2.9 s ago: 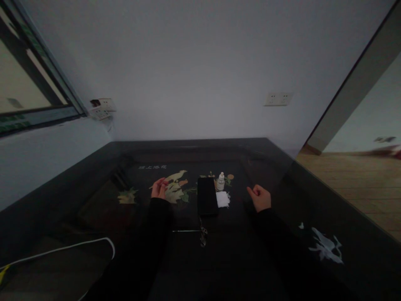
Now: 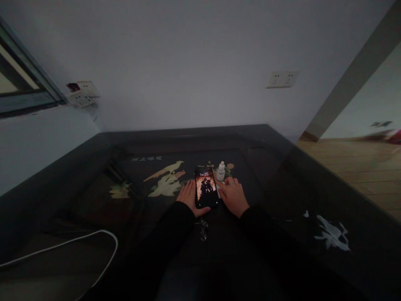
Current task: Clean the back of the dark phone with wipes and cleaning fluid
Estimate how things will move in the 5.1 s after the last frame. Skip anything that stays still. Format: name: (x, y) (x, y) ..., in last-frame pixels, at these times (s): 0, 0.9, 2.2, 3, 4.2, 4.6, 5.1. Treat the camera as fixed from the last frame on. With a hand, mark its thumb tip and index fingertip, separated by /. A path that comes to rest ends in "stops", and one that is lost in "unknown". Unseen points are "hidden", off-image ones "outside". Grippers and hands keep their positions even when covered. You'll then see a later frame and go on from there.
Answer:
right hand: (221, 190)/(215, 180) (221, 189)/(215, 178) (220, 189)/(215, 178) (220, 188)/(215, 179) (219, 194)/(214, 186) (211, 207)/(209, 191) (213, 207)/(214, 183)

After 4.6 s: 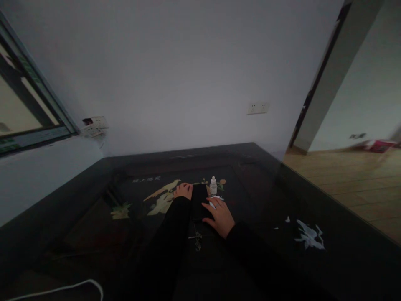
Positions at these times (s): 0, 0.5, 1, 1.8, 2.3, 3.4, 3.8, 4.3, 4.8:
dark smartphone: (199, 201) (194, 204) (203, 207) (213, 208) (211, 213) (215, 214) stops
black phone case: (199, 203) (194, 206) (204, 210) (213, 210) (212, 214) (215, 216) stops
left hand: (193, 186)/(192, 186) (179, 187)/(181, 187) (183, 207)/(182, 205) (194, 217)/(192, 209) (193, 226)/(192, 218) (192, 227)/(195, 221) (193, 228)/(196, 222) (193, 230)/(197, 223) (194, 225)/(199, 219)
right hand: (205, 219)/(203, 204) (206, 219)/(207, 197) (221, 206)/(218, 201) (224, 204)/(223, 204) (222, 208)/(218, 207) (225, 209)/(225, 214) (226, 207)/(225, 211) (226, 203)/(226, 208) (227, 202)/(227, 207)

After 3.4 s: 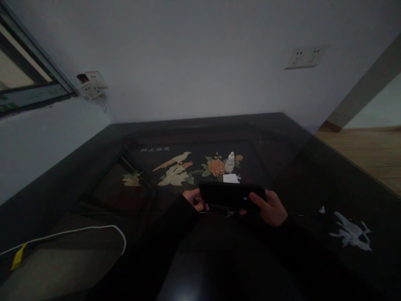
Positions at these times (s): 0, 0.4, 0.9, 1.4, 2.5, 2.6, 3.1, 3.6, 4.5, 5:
left hand: (203, 205)/(208, 200) (204, 206)/(209, 201) (204, 208)/(209, 202) (207, 205)/(212, 197) (202, 197)/(208, 188) (202, 196)/(208, 187) (203, 197)/(207, 188) (204, 197)/(207, 188) (207, 199)/(208, 177) (207, 213)/(207, 178)
right hand: (247, 194)/(245, 198) (249, 191)/(245, 195) (250, 188)/(247, 191) (248, 185)/(246, 189) (243, 189)/(241, 193) (243, 189)/(241, 193) (242, 190)/(240, 195) (242, 191)/(241, 196) (246, 186)/(247, 195) (243, 187)/(242, 194)

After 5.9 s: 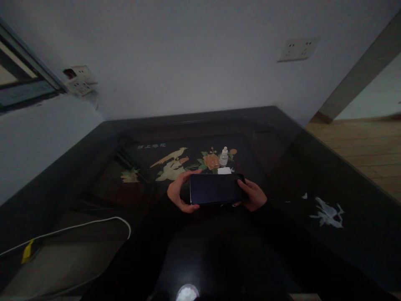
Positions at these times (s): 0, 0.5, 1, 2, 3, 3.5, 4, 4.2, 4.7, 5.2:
dark smartphone: (216, 189) (218, 204) (220, 200) (180, 172) (189, 180) stops
black phone case: (212, 191) (225, 184) (217, 179) (211, 183) (211, 174) (202, 161) stops
left hand: (198, 207)/(196, 173) (220, 210)/(202, 173) (237, 217)/(210, 177) (181, 168)/(177, 165) (190, 177)/(179, 166) (189, 171)/(178, 161) (229, 157)/(222, 151) stops
right hand: (236, 182)/(234, 182) (234, 185)/(231, 184) (232, 191)/(231, 187) (214, 202)/(220, 197) (214, 190)/(220, 189) (235, 163)/(235, 165) (224, 149)/(229, 147) (226, 150)/(227, 149) (222, 152)/(222, 148) (223, 149)/(222, 150)

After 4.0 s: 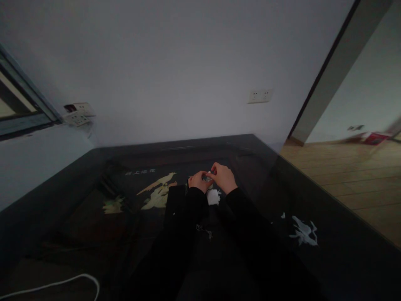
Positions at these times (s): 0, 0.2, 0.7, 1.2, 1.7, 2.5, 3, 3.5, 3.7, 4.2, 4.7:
white dropper bottle cap: (211, 173) (210, 173) (209, 173) (209, 173) (213, 164) (213, 181) (211, 166) (208, 174) stops
right hand: (207, 174)/(212, 171) (210, 174)/(211, 174) (207, 176)/(207, 172) (207, 173)/(207, 174) (213, 161)/(212, 162) (213, 179)/(214, 181) (211, 163)/(210, 163) (208, 174)/(206, 171) (208, 174)/(207, 175) (205, 173)/(208, 175) (208, 175)/(210, 173)

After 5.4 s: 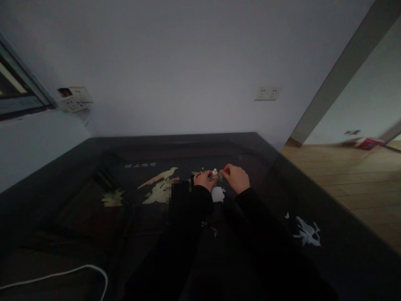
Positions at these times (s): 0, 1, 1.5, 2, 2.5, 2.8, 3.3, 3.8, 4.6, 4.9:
black phone case: (192, 182) (192, 182) (192, 182) (192, 182) (192, 182) (192, 182) (192, 182) (192, 182) (192, 182) (205, 200)
left hand: (218, 179)/(214, 175) (211, 193)/(211, 191) (216, 195)/(212, 183) (207, 186)/(209, 183) (214, 194)/(213, 192) (215, 193)/(213, 191) (213, 192)/(212, 191) (213, 192)/(214, 193) (196, 194)/(192, 189) (194, 192)/(192, 190)
right hand: (219, 174)/(223, 174) (220, 190)/(222, 181) (216, 193)/(213, 181) (220, 190)/(216, 186) (218, 191)/(215, 187) (218, 191)/(215, 187) (218, 192)/(214, 187) (218, 192)/(214, 187) (219, 192)/(219, 188) (219, 194)/(219, 190)

